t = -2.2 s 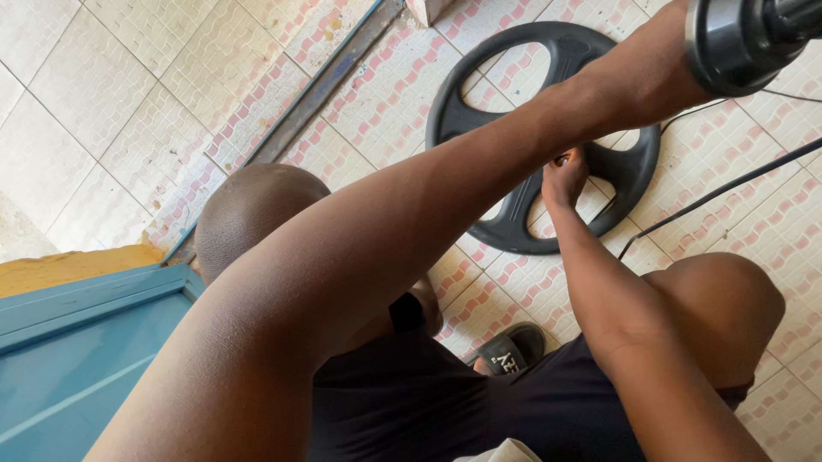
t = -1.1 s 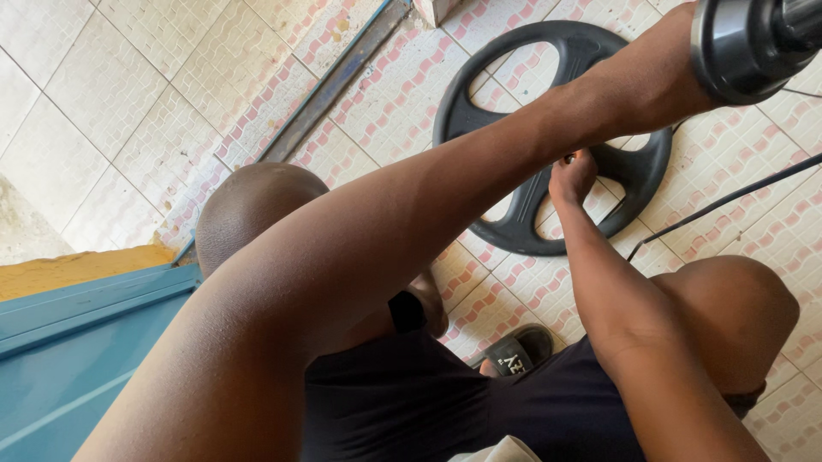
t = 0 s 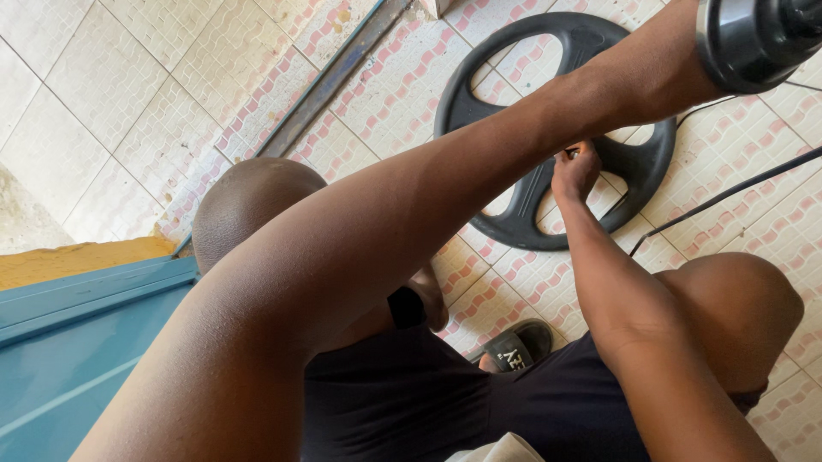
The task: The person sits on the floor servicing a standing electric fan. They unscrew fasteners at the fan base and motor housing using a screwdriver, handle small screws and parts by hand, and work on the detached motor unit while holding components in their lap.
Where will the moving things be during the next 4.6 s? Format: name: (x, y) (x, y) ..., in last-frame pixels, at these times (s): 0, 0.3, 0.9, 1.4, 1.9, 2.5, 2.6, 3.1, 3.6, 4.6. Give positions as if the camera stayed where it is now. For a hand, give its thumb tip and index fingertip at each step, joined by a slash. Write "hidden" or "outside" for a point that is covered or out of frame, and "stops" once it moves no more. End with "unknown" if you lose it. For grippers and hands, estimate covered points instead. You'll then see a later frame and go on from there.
left hand: (766, 77)/(783, 49) (770, 76)/(787, 48) (778, 76)/(799, 45) (758, 72)/(787, 32) (792, 73)/outside (779, 73)/outside (781, 76)/outside (777, 73)/outside (783, 72)/outside (783, 72)/outside

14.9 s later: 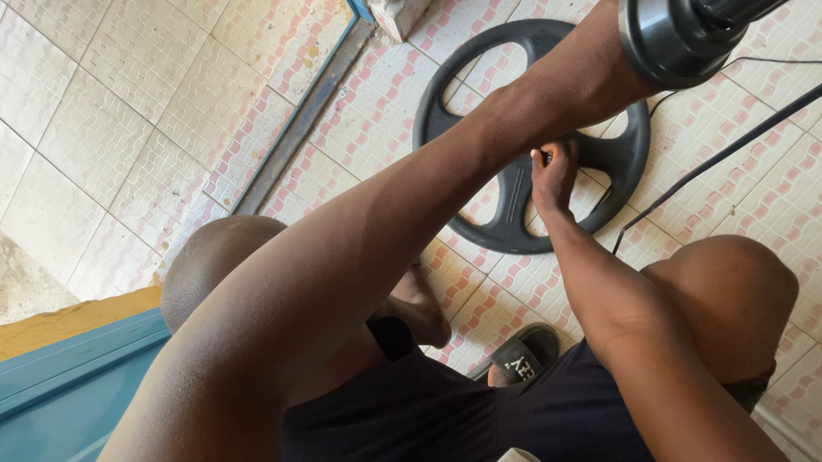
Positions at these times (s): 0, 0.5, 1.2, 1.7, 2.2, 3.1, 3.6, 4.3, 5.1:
left hand: (713, 67)/(736, 35) (710, 67)/(729, 42) (701, 71)/(717, 43) (702, 65)/(728, 33) (706, 72)/(728, 45) (707, 72)/(730, 42) (713, 72)/(735, 41) (713, 72)/(732, 39) (798, 113)/(791, 65)
right hand: (533, 152)/(540, 146) (532, 153)/(538, 148) (533, 153)/(537, 148) (532, 153)/(540, 145) (532, 155)/(543, 143) (530, 158)/(542, 142) (535, 154)/(537, 147) (532, 150)/(540, 141) (522, 181)/(544, 163)

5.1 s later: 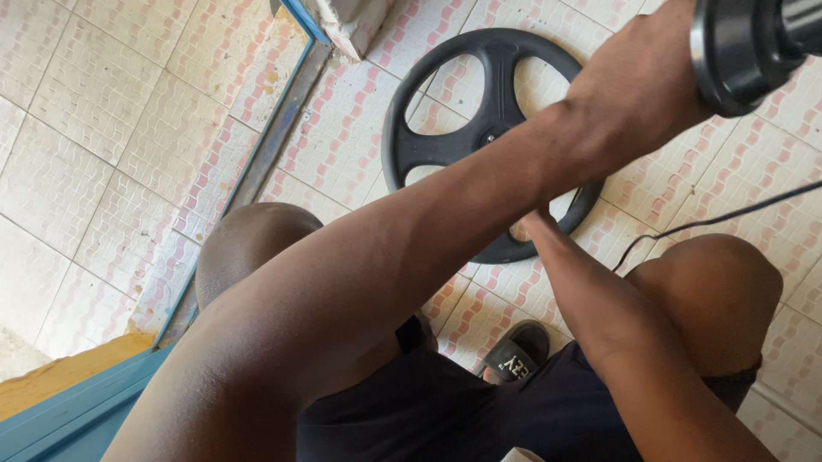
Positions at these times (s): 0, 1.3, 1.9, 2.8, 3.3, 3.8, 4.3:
small yellow and black screwdriver: hidden hidden hidden hidden hidden (524, 154) (529, 136)
left hand: (734, 96)/(721, 53) (745, 99)/(741, 41) (747, 96)/(750, 50) (745, 94)/(750, 48) (740, 89)/(740, 49) (668, 94)/(674, 49) (606, 83)/(601, 39)
right hand: (494, 182)/(513, 162) (487, 184)/(506, 162) (486, 189)/(504, 166) (490, 184)/(510, 159) (490, 175)/(514, 147) (511, 143)/(521, 137) (526, 119)/(528, 115)

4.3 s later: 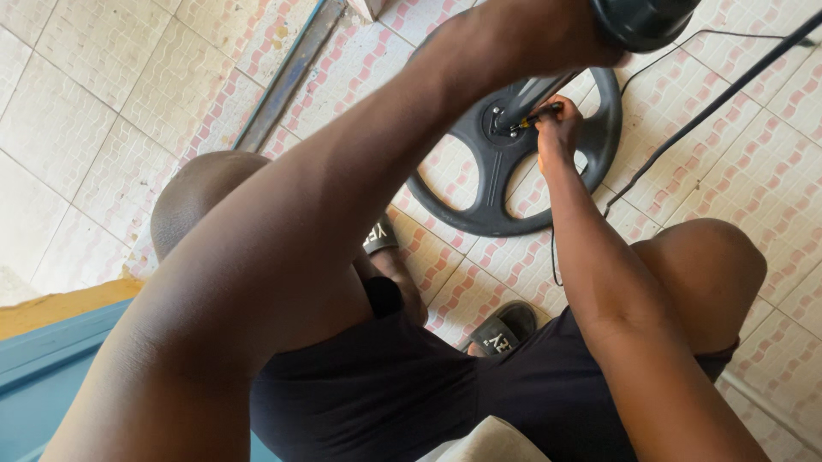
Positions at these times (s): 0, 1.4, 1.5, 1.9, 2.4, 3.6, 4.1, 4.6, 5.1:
small yellow and black screwdriver: (538, 117) (534, 126) (533, 124) (533, 128) (529, 132) (526, 130) (532, 126) (529, 128) hidden
left hand: (620, 59)/(620, 12) (531, 85)/(539, 80) (527, 81)/(540, 75) (522, 105)/(527, 93) (523, 121)/(519, 115) (534, 121)/(519, 110) (539, 79)/(544, 71) (520, 54)/(525, 74) (510, 120)/(506, 117)
right hand: (537, 99)/(539, 95) (532, 105)/(537, 107) (529, 106)/(535, 108) (529, 111)/(534, 111) (532, 117)/(530, 119) (530, 113)/(531, 108) (539, 108)/(540, 99) (537, 110)/(534, 110) (531, 120)/(543, 94)

